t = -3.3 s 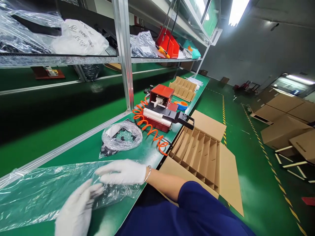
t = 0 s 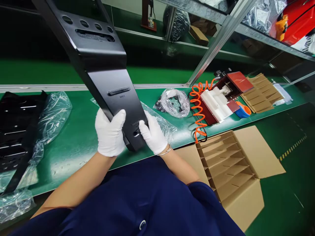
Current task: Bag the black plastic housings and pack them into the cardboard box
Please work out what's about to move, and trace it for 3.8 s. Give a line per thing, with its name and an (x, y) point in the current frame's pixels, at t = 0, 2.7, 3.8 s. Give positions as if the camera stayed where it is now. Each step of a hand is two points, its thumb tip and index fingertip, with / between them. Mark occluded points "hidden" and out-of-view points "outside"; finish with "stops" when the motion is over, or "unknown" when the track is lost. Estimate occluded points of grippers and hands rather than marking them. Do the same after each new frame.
black plastic housing: (106, 75) (147, 102) (177, 121)
left hand: (126, 109)/(118, 105) (134, 101)/(122, 103) (138, 101)/(142, 109)
right hand: (141, 120)/(137, 111) (191, 122)/(191, 109) (216, 129)/(221, 135)

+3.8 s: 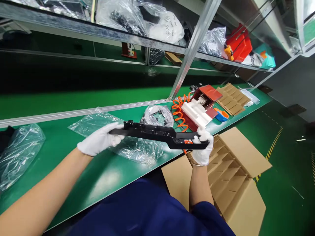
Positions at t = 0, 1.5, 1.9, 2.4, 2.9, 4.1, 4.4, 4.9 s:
black plastic housing: (157, 135) (199, 169) (190, 160) (165, 153) (133, 140) (108, 136) (109, 139) (110, 139)
clear plastic bag: (123, 139) (113, 134) (113, 133) (114, 136) (108, 134) (103, 137) (112, 143) (113, 143)
left hand: (118, 122)/(124, 129) (152, 151)/(147, 155) (153, 154)/(148, 157) (158, 156)/(156, 159) (152, 148)/(151, 151) (148, 158)/(148, 160) (114, 143)/(121, 139) (91, 147)/(100, 139)
right hand: (195, 137)/(200, 141) (238, 182)/(238, 179) (225, 173)/(225, 171) (199, 163)/(199, 163) (159, 153)/(162, 152) (137, 143)/(141, 141) (164, 142)/(167, 142) (164, 142)/(166, 141)

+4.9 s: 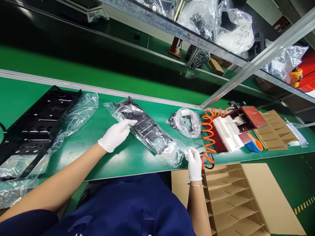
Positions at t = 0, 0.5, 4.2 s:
black plastic housing: (39, 128) (39, 128) (115, 123)
left hand: (128, 127)/(135, 123) (137, 153)/(143, 154) (113, 122)/(113, 111)
right hand: (188, 150)/(189, 148) (190, 145)/(190, 142) (140, 156)/(145, 138)

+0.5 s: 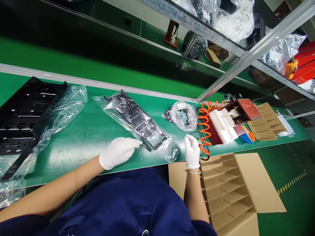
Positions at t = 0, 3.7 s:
black plastic housing: (29, 121) (106, 118)
left hand: (132, 148)/(139, 149) (104, 116)/(103, 105)
right hand: (186, 139)/(187, 136) (135, 151)/(140, 133)

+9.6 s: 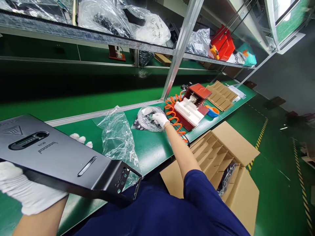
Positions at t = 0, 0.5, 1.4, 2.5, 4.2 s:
black plastic housing: hidden (71, 157) (113, 159) (108, 160) (142, 128)
small black plastic insert: hidden hidden (91, 126) (85, 131) (123, 102)
right hand: (152, 116)/(152, 120) (152, 116)/(151, 118) (98, 126)/(95, 125) (76, 119)/(76, 121) (169, 149)/(168, 144)

